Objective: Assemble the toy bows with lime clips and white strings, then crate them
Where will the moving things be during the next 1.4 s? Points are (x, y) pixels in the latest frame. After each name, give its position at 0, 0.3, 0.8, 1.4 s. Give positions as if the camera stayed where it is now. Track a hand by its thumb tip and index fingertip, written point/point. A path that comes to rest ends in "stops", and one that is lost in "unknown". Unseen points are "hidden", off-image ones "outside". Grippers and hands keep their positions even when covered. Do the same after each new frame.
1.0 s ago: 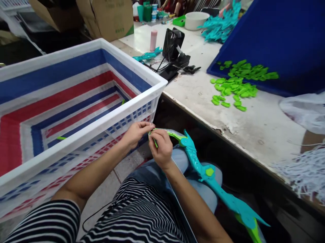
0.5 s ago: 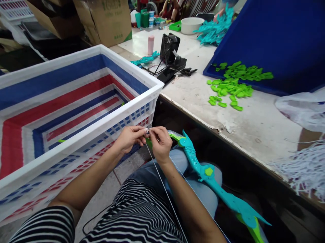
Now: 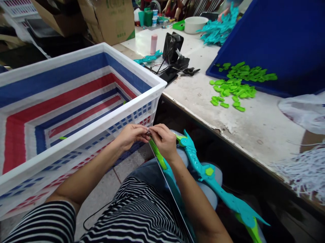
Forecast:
teal and lime toy bow: (184, 213) (184, 220) (183, 211) (201, 199)
teal and lime toy bow: (208, 173) (208, 173) (211, 174) (207, 192)
white bow string: (170, 189) (161, 191) (153, 186) (193, 166)
left hand: (150, 131)/(150, 132) (148, 137)/(147, 139) (133, 152)/(136, 151) (180, 179)/(192, 170)
right hand: (150, 130)/(146, 130) (149, 135)/(147, 137) (184, 154)/(186, 149) (203, 183)/(200, 178)

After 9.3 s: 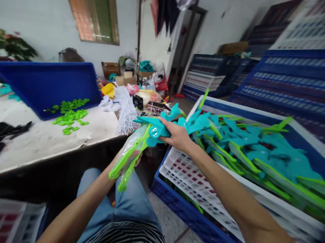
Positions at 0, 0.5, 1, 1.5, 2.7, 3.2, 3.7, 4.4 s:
teal and lime toy bow: (170, 126) (86, 190) (88, 172) (95, 170) (92, 166) (98, 177) (103, 167) (102, 168)
teal and lime toy bow: (165, 134) (88, 219) (94, 200) (101, 193) stops
teal and lime toy bow: (162, 139) (96, 230) (106, 215) stops
lime plastic clip: hidden hidden hidden hidden (92, 141) (107, 159) (108, 172) (104, 166)
left hand: (141, 148)/(143, 151) outside outside (79, 126)/(73, 123) (93, 137)/(94, 139) (100, 169)/(99, 163) (103, 163)/(102, 166) (104, 161)/(102, 167)
right hand: (156, 135)/(156, 118) outside/(44, 212) (66, 199)/(67, 180) (102, 190)/(99, 176) (97, 136)/(95, 143) (104, 161)/(104, 158) (108, 176)/(104, 172) (103, 169)/(102, 167)

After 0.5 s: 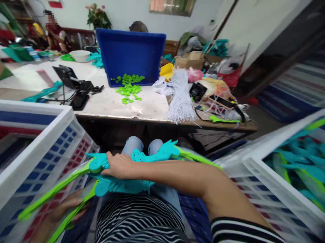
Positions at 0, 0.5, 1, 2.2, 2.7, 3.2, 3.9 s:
teal and lime toy bow: (138, 158) (136, 143) (141, 144) (144, 140) (142, 150) (145, 144) (144, 144)
teal and lime toy bow: (133, 180) (136, 167) (141, 164) stops
teal and lime toy bow: (131, 188) (138, 182) stops
lime plastic clip: hidden hidden hidden (148, 118) (153, 140) (149, 151) (146, 144)
left hand: (87, 193)/(101, 188) (94, 176)/(92, 181) (135, 100)/(131, 96) (151, 115)/(150, 116) (144, 145)/(143, 139) (146, 141)/(144, 143) (148, 140)/(144, 143)
right hand: (98, 176)/(107, 156) (116, 153)/(118, 140) (141, 162)/(140, 150) (155, 115)/(148, 121) (151, 140)/(150, 138) (149, 154)/(146, 148) (145, 146)/(144, 143)

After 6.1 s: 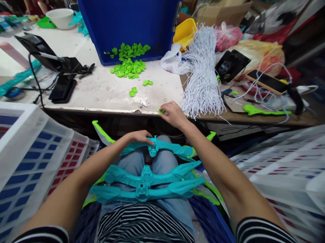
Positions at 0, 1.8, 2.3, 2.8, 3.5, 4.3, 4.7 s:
teal and lime toy bow: (153, 146) (156, 145) (146, 143) (146, 144) (147, 143) stops
white bow string: hidden hidden (232, 104) (229, 140) (220, 138) (215, 140) (223, 141)
lime plastic clip: (161, 111) hidden (146, 142) (147, 142) (147, 142) stops
left hand: (155, 146)/(151, 145) (157, 153)/(154, 147) (140, 148)/(151, 143) (179, 159)/(181, 159) (207, 168)/(211, 170) (213, 171)/(215, 173) (199, 164)/(195, 164)
right hand: (159, 116)/(157, 114) (152, 151)/(150, 145) (226, 123)/(222, 123) (219, 170)/(219, 172) (221, 166)/(217, 167) (220, 169)/(216, 169) (214, 168)/(217, 158)

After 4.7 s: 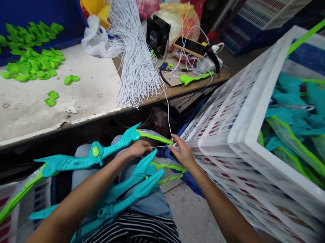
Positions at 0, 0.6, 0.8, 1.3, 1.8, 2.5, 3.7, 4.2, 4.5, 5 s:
teal and lime toy bow: (95, 153) (94, 152) (101, 149) (105, 149) (98, 149) (98, 158) hidden hidden hidden (63, 179)
white bow string: (168, 118) (107, 165) (88, 189) (24, 203) (38, 186) (22, 209) hidden hidden hidden hidden
left hand: (155, 149)/(151, 151) outside/(5, 194) (47, 205)/(62, 193) outside outside outside (8, 183)/(11, 175) unknown
right hand: (169, 145)/(169, 134) (152, 131)/(152, 122) (91, 158)/(82, 151) (82, 158)/(69, 156) (81, 159)/(71, 156) (81, 167)/(73, 162) unknown

